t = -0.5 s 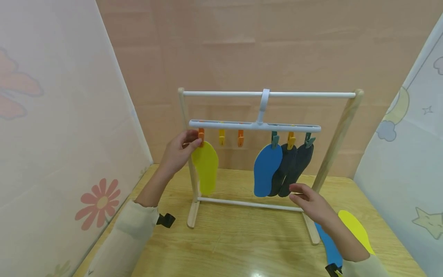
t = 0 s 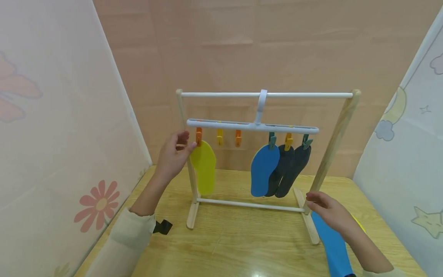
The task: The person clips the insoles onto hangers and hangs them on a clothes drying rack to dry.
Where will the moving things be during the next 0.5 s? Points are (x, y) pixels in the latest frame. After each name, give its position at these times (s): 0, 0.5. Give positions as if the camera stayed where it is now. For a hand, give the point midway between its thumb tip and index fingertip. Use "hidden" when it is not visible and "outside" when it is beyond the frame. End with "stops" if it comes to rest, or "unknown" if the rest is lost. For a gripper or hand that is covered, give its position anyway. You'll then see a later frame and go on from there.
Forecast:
left hand: (194, 139) (200, 149)
right hand: (311, 200) (326, 204)

